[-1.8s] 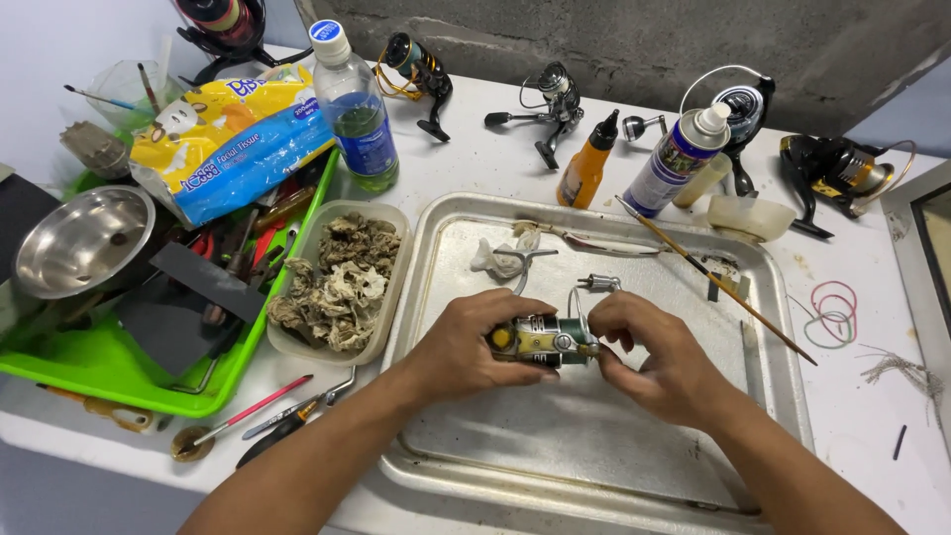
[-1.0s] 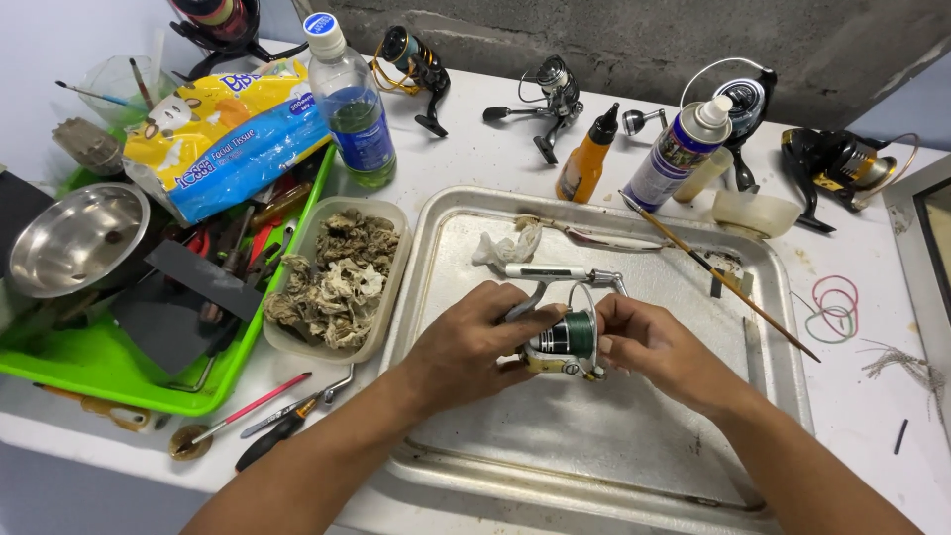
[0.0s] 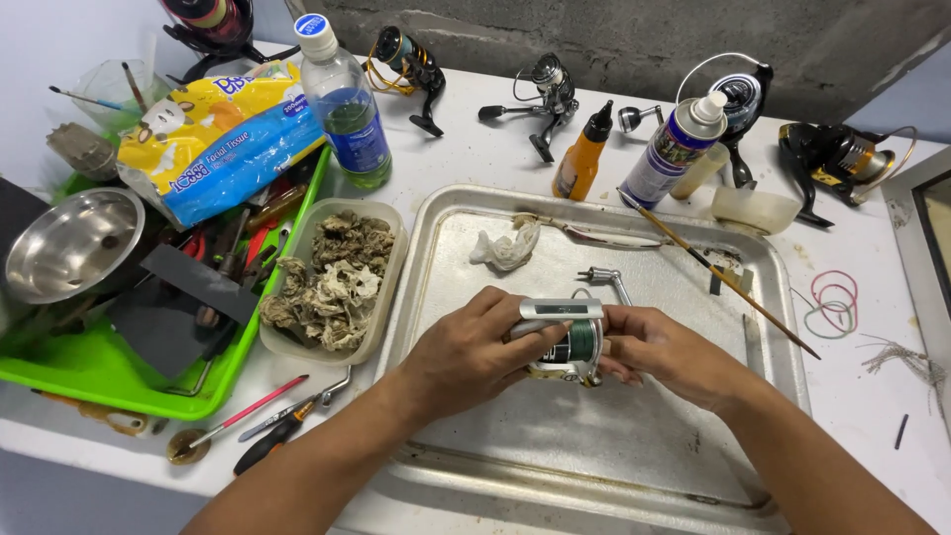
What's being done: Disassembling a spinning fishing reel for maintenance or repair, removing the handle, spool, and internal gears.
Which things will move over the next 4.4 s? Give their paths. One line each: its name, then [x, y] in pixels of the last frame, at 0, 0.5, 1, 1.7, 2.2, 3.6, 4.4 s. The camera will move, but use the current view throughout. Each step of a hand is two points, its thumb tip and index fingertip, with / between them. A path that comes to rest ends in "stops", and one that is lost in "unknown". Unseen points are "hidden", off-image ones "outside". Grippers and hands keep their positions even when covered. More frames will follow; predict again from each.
silver and gold spinning reel body: [544, 348] [522, 340] [530, 339] [535, 340] [521, 338] [522, 332] [538, 345]
black spool with green line: [575, 342] [567, 341] [564, 333] [568, 333] [567, 340] [561, 324] [571, 337]
left hand: [537, 356]/[558, 333] [544, 380]/[551, 315] [538, 359]/[546, 315] [548, 358]/[556, 314] [549, 377]/[554, 302] [543, 360]/[546, 303] [529, 357]/[549, 335]
right hand: [592, 346]/[585, 353] [586, 354]/[580, 335] [587, 351]/[587, 336] [599, 339]/[588, 339] [588, 341]/[589, 328] [601, 319]/[586, 324] [595, 349]/[587, 333]

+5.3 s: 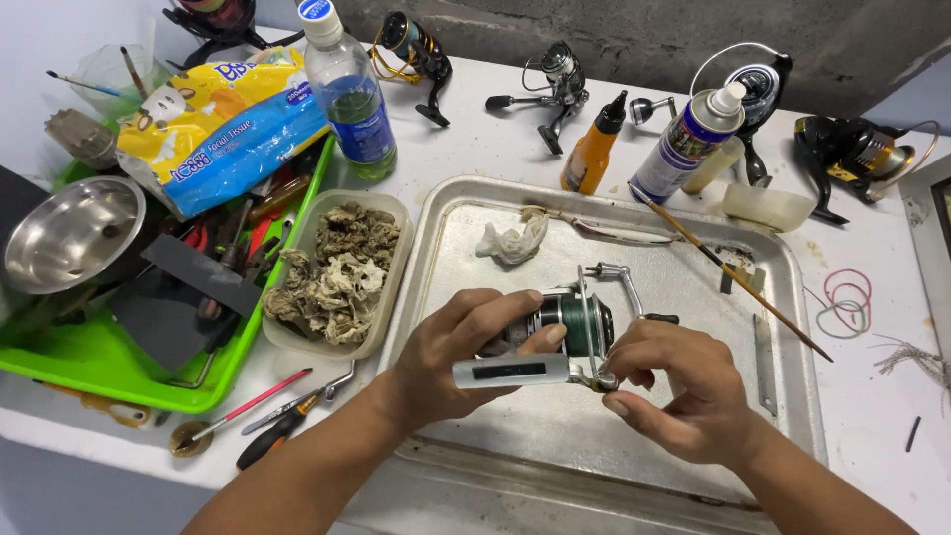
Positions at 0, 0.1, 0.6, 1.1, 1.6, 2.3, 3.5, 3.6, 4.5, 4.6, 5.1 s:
left hand: [534, 348]/[555, 328] [551, 344]/[543, 316] [544, 340]/[561, 344] [539, 340]/[551, 312] [548, 361]/[546, 316] [548, 357]/[546, 313] [548, 366]/[550, 294] [556, 366]/[558, 300] [557, 361]/[560, 313] stops
right hand: [608, 397]/[611, 378] [607, 399]/[613, 382] [610, 403]/[610, 382] [613, 387]/[621, 362] [619, 362]/[628, 357] [620, 363]/[626, 352] [608, 318]/[595, 335] [605, 322]/[593, 333] [604, 342]/[596, 317] [612, 333]/[607, 339] [606, 346]/[607, 340]

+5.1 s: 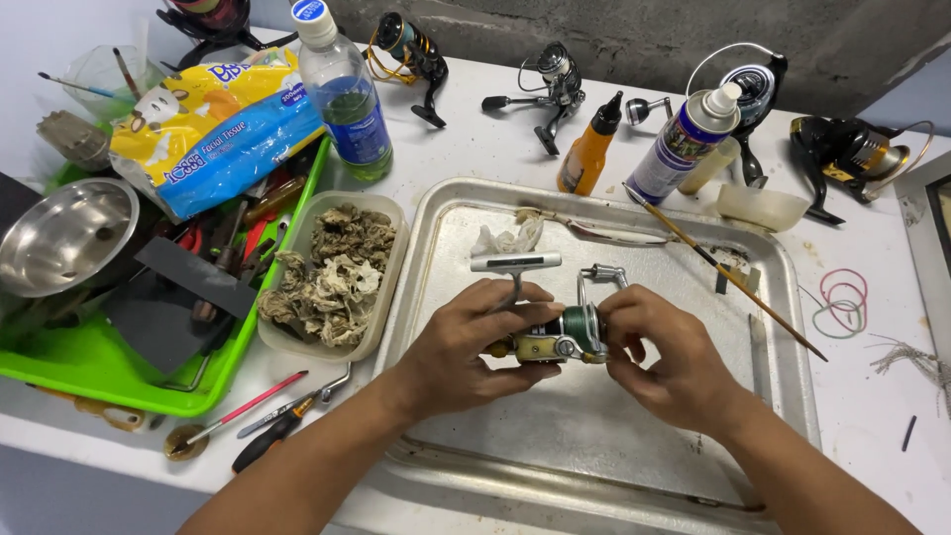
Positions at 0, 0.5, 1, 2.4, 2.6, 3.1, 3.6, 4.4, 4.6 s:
black spool with green line: [575, 328] [581, 338] [577, 338] [576, 348] [574, 356] [571, 359] [574, 355] [572, 345] [573, 342]
left hand: [558, 362]/[561, 312] [554, 366]/[567, 335] [557, 373]/[558, 329] [555, 378]/[553, 317] [549, 377]/[548, 317] [541, 358]/[544, 329] [545, 361]/[549, 324] [544, 355]/[545, 316] [549, 364]/[547, 315]
right hand: [603, 345]/[605, 339] [607, 353]/[604, 322] [603, 340]/[601, 353] [608, 346]/[603, 332] [609, 355]/[603, 338] [615, 362]/[614, 355] [617, 355]/[621, 343] [605, 340]/[597, 346] [610, 339]/[600, 327]

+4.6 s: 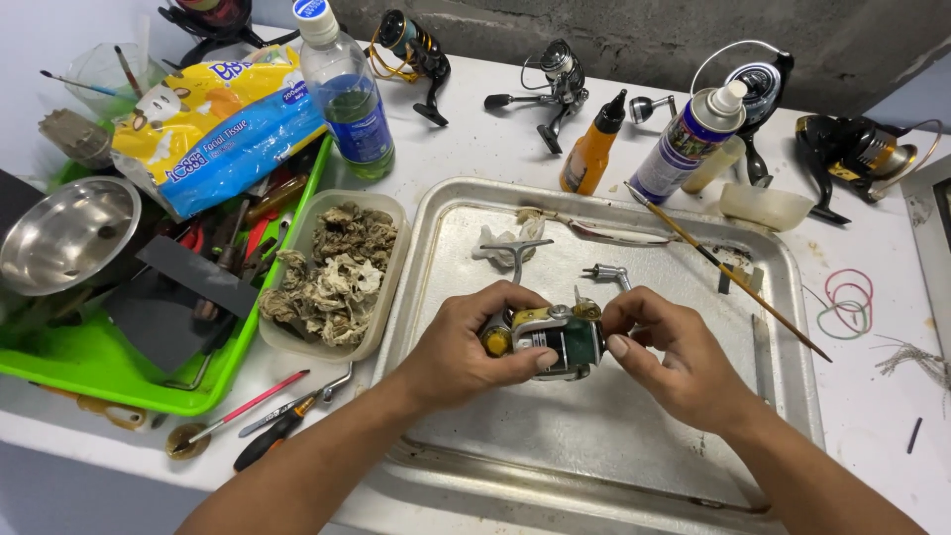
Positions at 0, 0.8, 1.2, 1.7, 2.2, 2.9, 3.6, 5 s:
silver and gold spinning reel body: [523, 331] [523, 336] [527, 332] [524, 331] [528, 351] [508, 381] [532, 356] [550, 367]
black spool with green line: [574, 343] [576, 348] [593, 339] [661, 318] [663, 324] [646, 339] [648, 330] [650, 325]
left hand: [549, 365]/[548, 317] [549, 373]/[551, 319] [546, 367]/[549, 309] [535, 363]/[533, 308] [527, 388]/[527, 328] [495, 401]/[524, 359] [526, 395]/[531, 329] [545, 407]/[550, 310]
right hand: [611, 340]/[601, 328] [595, 365]/[593, 316] [600, 367]/[594, 309] [688, 281]/[631, 275] [665, 280]/[620, 289] [645, 290]/[608, 301] [644, 281]/[611, 293] [646, 278]/[615, 299]

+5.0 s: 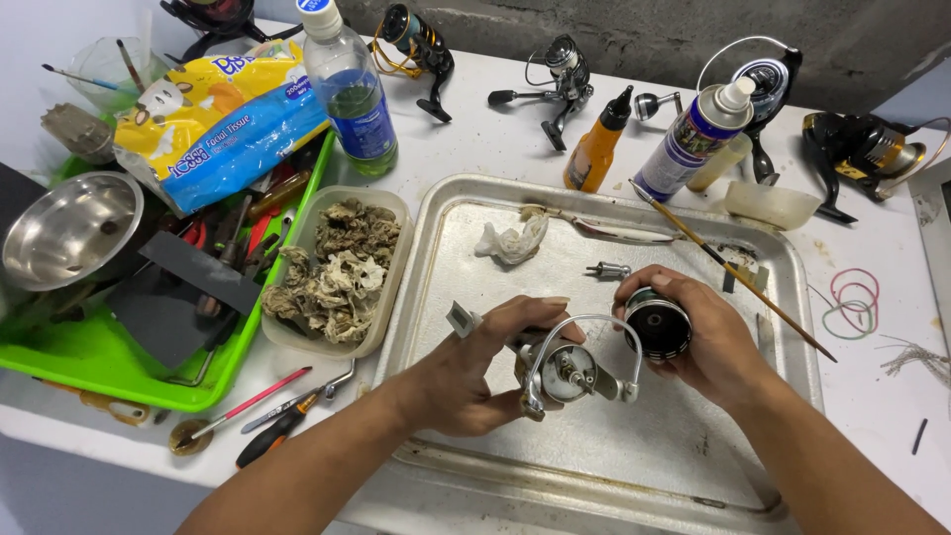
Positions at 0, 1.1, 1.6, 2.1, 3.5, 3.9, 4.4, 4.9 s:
silver and gold spinning reel body: [556, 366] [548, 340] [548, 337] [551, 344] [524, 320] [524, 309] [512, 295] [503, 275]
black spool with green line: [655, 324] [667, 337] [657, 335] [654, 331] [642, 316] [636, 320] [609, 330] [583, 351]
left hand: [549, 405]/[556, 308] [547, 375]/[549, 287] [546, 370]/[546, 286] [549, 377]/[553, 285] [542, 350]/[533, 280] [536, 336]/[533, 281] [535, 325]/[518, 263] [569, 394]/[573, 322]
right hand: [651, 277]/[620, 298] [659, 286]/[622, 303] [650, 286]/[620, 304] [651, 284]/[621, 301] [660, 277]/[632, 281] [650, 277]/[623, 278] [624, 298]/[605, 295] [606, 331]/[584, 324]

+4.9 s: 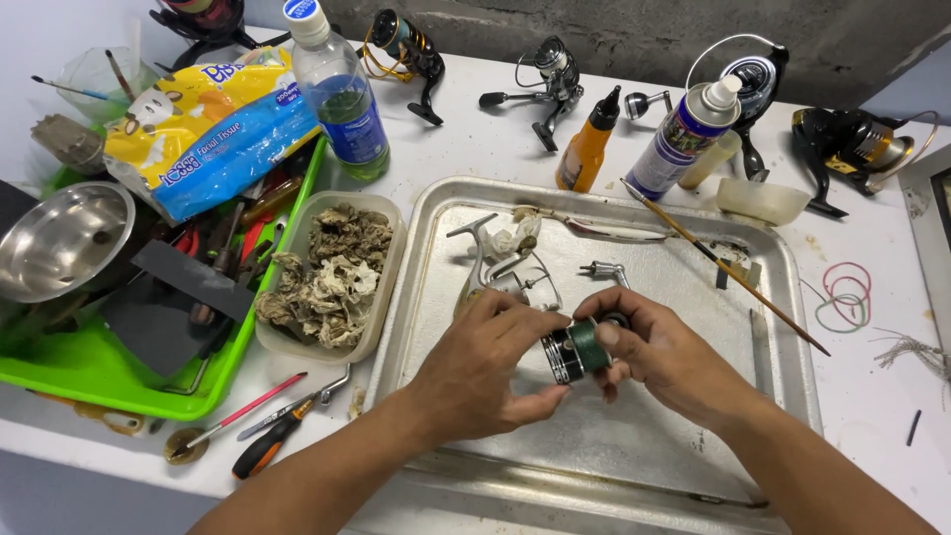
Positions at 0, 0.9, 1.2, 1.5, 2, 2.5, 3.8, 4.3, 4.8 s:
black spool with green line: [575, 351] [557, 354] [552, 358] [547, 350] [553, 360] [562, 378] [563, 375] [561, 369] [561, 368]
small black drag knob: [614, 324] [616, 331] [615, 329] [619, 335] [633, 338] [666, 322] [699, 305] stops
left hand: [562, 394]/[564, 321] [536, 386]/[549, 282] [540, 391]/[559, 318] [538, 397]/[552, 318] [544, 405]/[557, 326] [547, 407]/[567, 343] [536, 389]/[568, 340] [541, 383]/[560, 337] [547, 394]/[559, 335]
right hand: [598, 331]/[577, 323] [620, 336]/[581, 324] [619, 334]/[579, 316] [617, 327]/[579, 311] [597, 336]/[607, 359] [640, 340]/[641, 333] [694, 363]/[691, 345] unknown

